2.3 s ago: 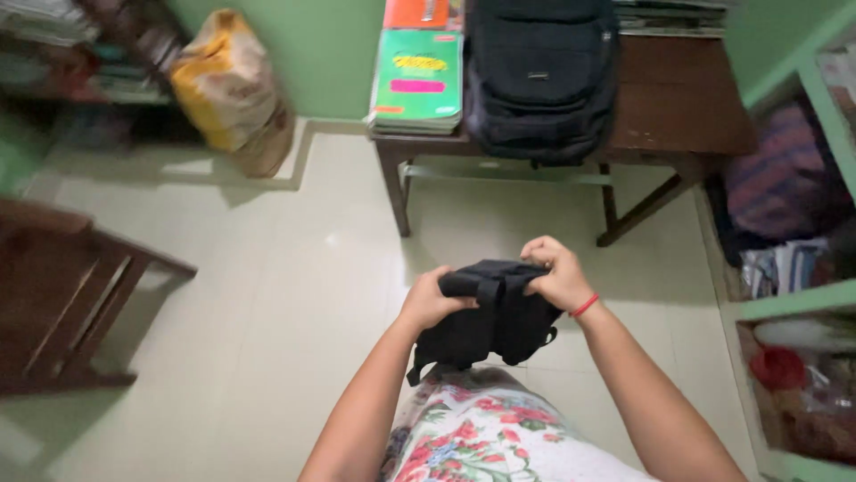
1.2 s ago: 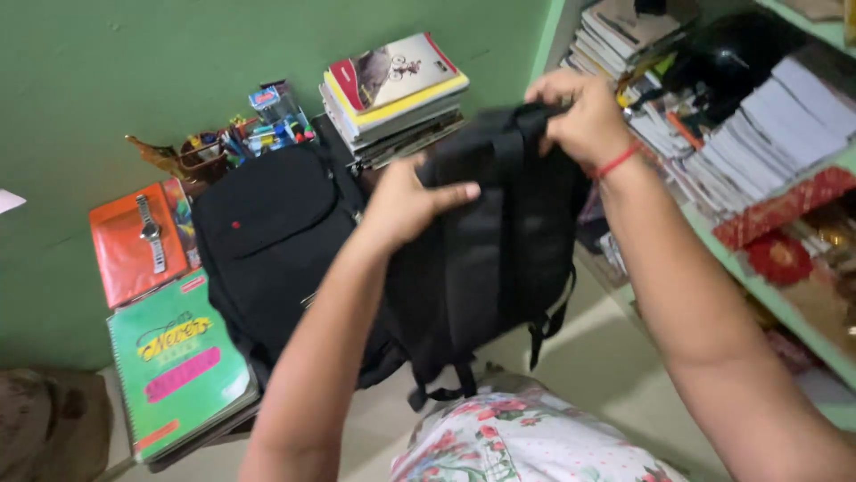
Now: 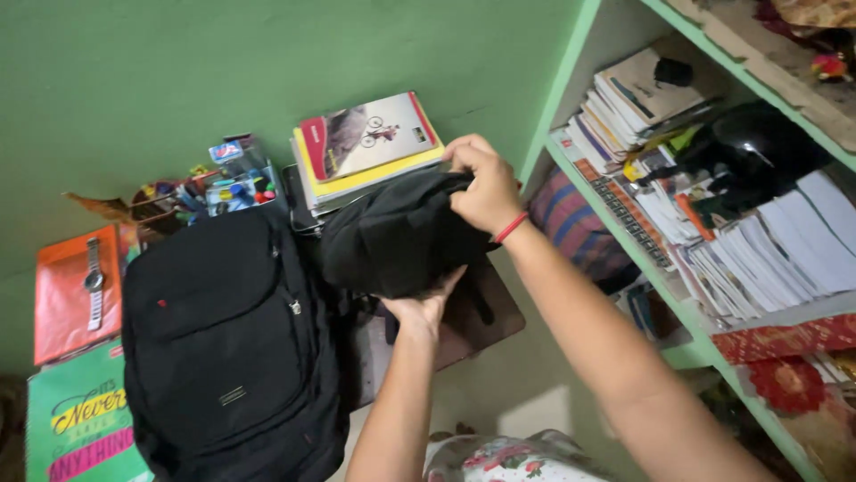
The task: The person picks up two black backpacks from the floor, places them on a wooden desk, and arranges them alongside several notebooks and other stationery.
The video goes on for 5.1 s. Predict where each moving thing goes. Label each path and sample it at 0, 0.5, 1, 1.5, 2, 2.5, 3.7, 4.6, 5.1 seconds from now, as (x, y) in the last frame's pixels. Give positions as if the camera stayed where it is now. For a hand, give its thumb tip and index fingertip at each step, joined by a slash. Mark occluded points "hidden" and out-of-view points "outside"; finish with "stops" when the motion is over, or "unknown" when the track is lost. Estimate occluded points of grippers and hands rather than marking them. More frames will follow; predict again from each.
black backpack with green ALLEN logo: (405, 238) (395, 291) (419, 285) (432, 294) (408, 284) (389, 286) (384, 287) (379, 284) (374, 280)
left hand: (372, 278)/(415, 245) (337, 254)/(374, 235) (336, 274)/(366, 265) (369, 277)/(369, 274) (354, 293)/(344, 278) (340, 285)/(304, 289) (374, 282)/(327, 265) (420, 311)/(392, 274) (464, 320)/(460, 289)
right hand: (458, 187)/(467, 178) (487, 233)/(478, 235) (475, 236)/(470, 238) (474, 248)/(466, 245) (470, 251)/(461, 245) (465, 258)/(468, 238) (406, 272)/(414, 237) (467, 273)/(478, 260) (481, 299)/(465, 308)

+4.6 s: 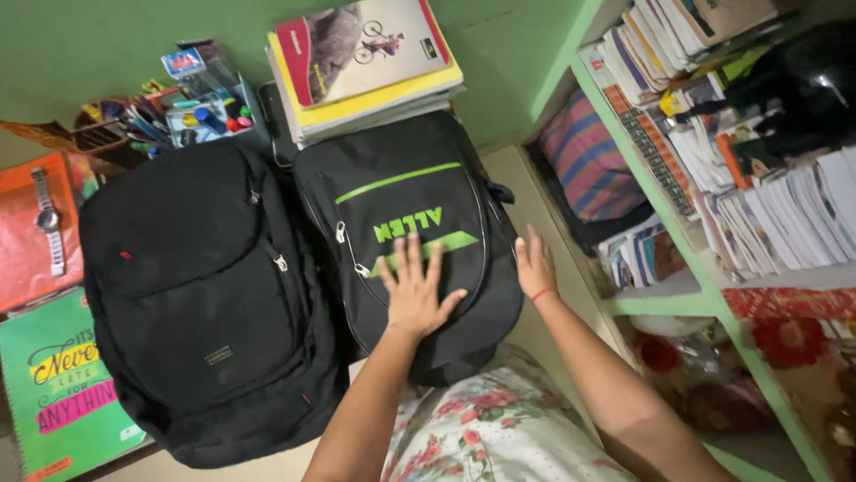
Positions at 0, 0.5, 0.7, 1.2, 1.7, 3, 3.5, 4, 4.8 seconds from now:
black backpack with green ALLEN logo: (412, 244) (403, 233) (402, 221) (392, 207) (390, 210) (449, 212) (450, 231) (449, 238) (464, 223)
left hand: (464, 291)/(434, 241) (511, 301)/(512, 263) (509, 298)/(516, 262) (488, 276)/(492, 251) (456, 275)/(468, 253) (560, 222)/(529, 198) (538, 222)/(523, 222) (535, 215)/(521, 222) (468, 243)/(448, 230)
right hand: (519, 240)/(532, 223) (526, 268)/(504, 274) (518, 264)/(509, 272) (504, 259)/(506, 247) (507, 254)/(506, 248) (540, 172)/(550, 170) (552, 170)/(518, 177) (533, 152)/(504, 166) (513, 177)/(535, 146)

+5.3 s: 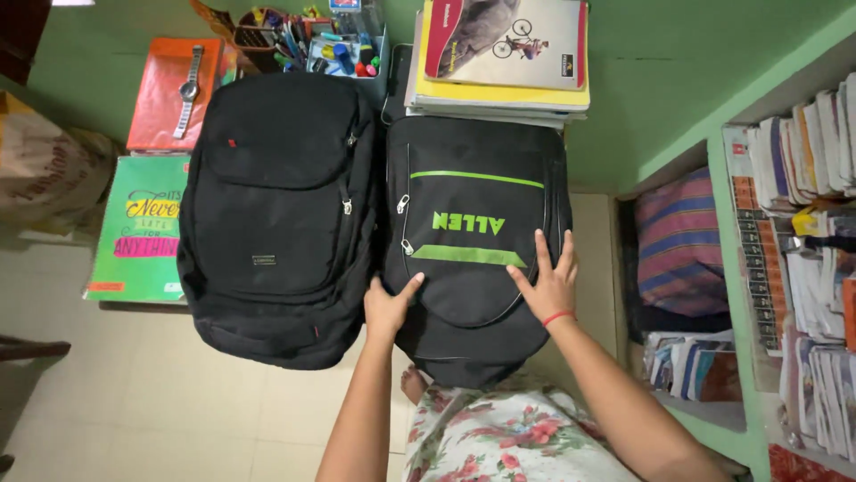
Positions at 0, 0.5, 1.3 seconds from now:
left hand: (420, 278)/(375, 272) (410, 298)/(394, 284) (413, 310)/(368, 286)
right hand: (509, 267)/(540, 229) (502, 271)/(527, 240) (448, 296)/(461, 252)

